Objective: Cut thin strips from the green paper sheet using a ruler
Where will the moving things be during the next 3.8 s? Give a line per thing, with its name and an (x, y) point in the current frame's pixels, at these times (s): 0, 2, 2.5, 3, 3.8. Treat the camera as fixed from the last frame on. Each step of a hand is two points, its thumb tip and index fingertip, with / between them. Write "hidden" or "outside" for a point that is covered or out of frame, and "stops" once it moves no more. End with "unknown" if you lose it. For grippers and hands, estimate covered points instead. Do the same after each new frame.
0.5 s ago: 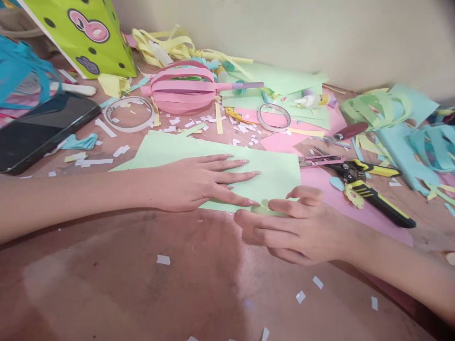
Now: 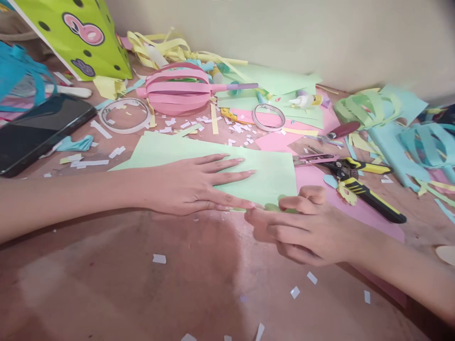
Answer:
light green paper sheet: (220, 167) (228, 173) (223, 169) (203, 164) (205, 165)
left hand: (219, 203)/(252, 208) (223, 208)/(253, 205) (226, 208)/(253, 202) (241, 220)/(255, 202) (223, 241)/(253, 212)

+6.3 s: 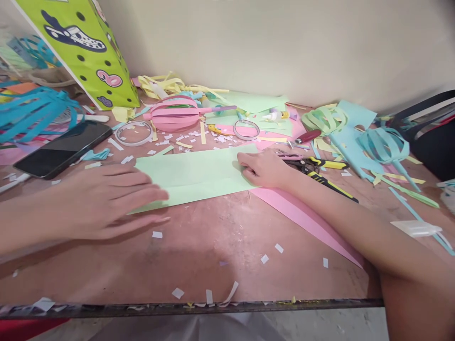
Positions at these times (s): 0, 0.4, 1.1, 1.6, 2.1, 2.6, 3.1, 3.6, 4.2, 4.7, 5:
light green paper sheet: (196, 174) (197, 169) (241, 194) (251, 220) (259, 221) (267, 209) (265, 200) (268, 196) (267, 196) (267, 197) (263, 198)
left hand: (171, 214)/(173, 196) (246, 194)/(235, 180) (238, 139)/(231, 123) (232, 151)/(226, 130) (228, 140)/(225, 136) (227, 129)/(225, 139) (222, 123)/(226, 131) (220, 125)/(222, 136) (224, 126)/(217, 140) (228, 139)/(213, 148) (226, 138)/(211, 147)
right hand: (247, 172)/(247, 170) (257, 153)/(259, 147) (269, 123)/(272, 113) (231, 133)/(232, 141) (227, 138)/(225, 145) (218, 129)/(233, 139) (209, 121)/(220, 134) (210, 119)/(222, 135) (209, 116)/(226, 131) (206, 118)/(233, 127) (208, 116)/(235, 127)

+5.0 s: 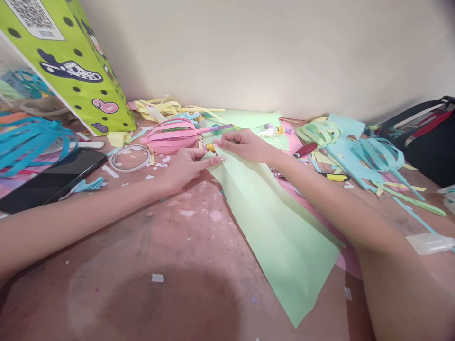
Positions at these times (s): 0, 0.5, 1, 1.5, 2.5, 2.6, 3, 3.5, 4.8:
light green paper sheet: (272, 223) (279, 223) (276, 224) (266, 215) (251, 212) (250, 209) (248, 203) (252, 203) (252, 195)
left hand: (227, 160)/(211, 169) (228, 172)/(215, 171) (229, 174)/(217, 177) (224, 159)/(218, 161) (217, 142)/(216, 153) (219, 146)/(218, 156) (220, 147)/(218, 158) (225, 152)/(222, 156) (225, 157)/(223, 159)
right hand: (208, 140)/(235, 149) (205, 139)/(229, 150) (212, 140)/(232, 147) (223, 123)/(236, 136) (248, 142)/(253, 154) (249, 140)/(256, 152) (254, 135)/(266, 150) (256, 132)/(261, 147) (257, 135)/(254, 141)

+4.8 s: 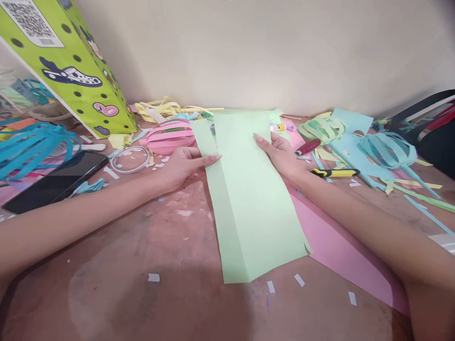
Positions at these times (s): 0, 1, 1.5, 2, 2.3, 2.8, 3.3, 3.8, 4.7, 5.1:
light green paper sheet: (250, 194) (242, 172) (243, 171) (244, 174) (244, 174) (247, 173) (246, 171) (250, 166) (243, 147) (242, 149)
right hand: (254, 133)/(252, 139) (252, 135)/(257, 137) (253, 134)/(264, 138) (254, 135)/(259, 137) (253, 136)/(259, 137) (255, 134)/(261, 136) (256, 134)/(260, 135) (260, 130)/(261, 131) (250, 139)/(248, 138) (254, 139)/(249, 137)

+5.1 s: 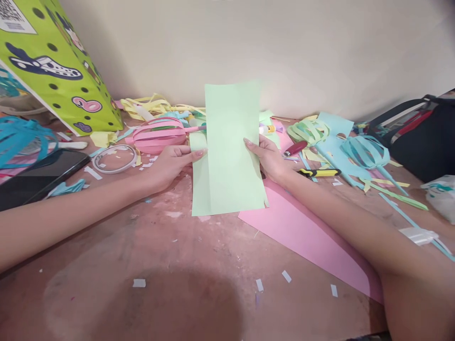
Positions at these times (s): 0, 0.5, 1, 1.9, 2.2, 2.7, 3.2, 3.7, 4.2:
light green paper sheet: (232, 149) (237, 141) (227, 131) (235, 123) (238, 112) (243, 106) (246, 105) (250, 108) (257, 106)
wide light green paper strip: hidden hidden hidden hidden hidden (201, 151) (201, 147) (198, 147) (206, 126)
left hand: (214, 149)/(211, 158) (212, 150)/(211, 157) (213, 153)/(213, 152) (208, 147)/(210, 153) (216, 165)/(215, 162) (216, 164)/(213, 164) (217, 178)/(213, 169) (212, 176)/(211, 169) (220, 121)/(204, 144)
right hand: (244, 139)/(240, 137) (247, 135)/(242, 134) (240, 141)/(238, 136) (245, 137)/(243, 135) (248, 133)/(245, 129) (250, 132)/(245, 132) (253, 130)/(248, 132) (255, 126)/(250, 131) (261, 124)/(256, 125)

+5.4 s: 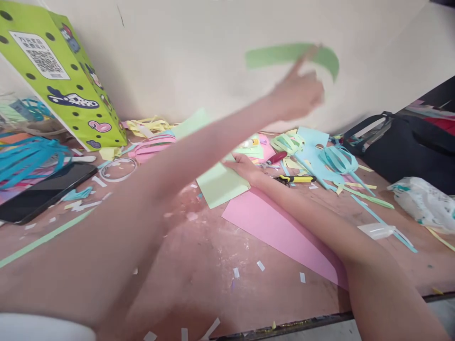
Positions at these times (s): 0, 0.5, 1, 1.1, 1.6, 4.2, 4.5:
light green paper sheet: (212, 170) (204, 170) (195, 170) (190, 174) (165, 184) (206, 234) (222, 204)
wide light green paper strip: (295, 53) (337, 190) stops
left hand: (315, 94)/(302, 115) (257, 151)/(247, 164) (155, 186)/(162, 189) (142, 195)/(169, 200) (160, 211)/(190, 218) unknown

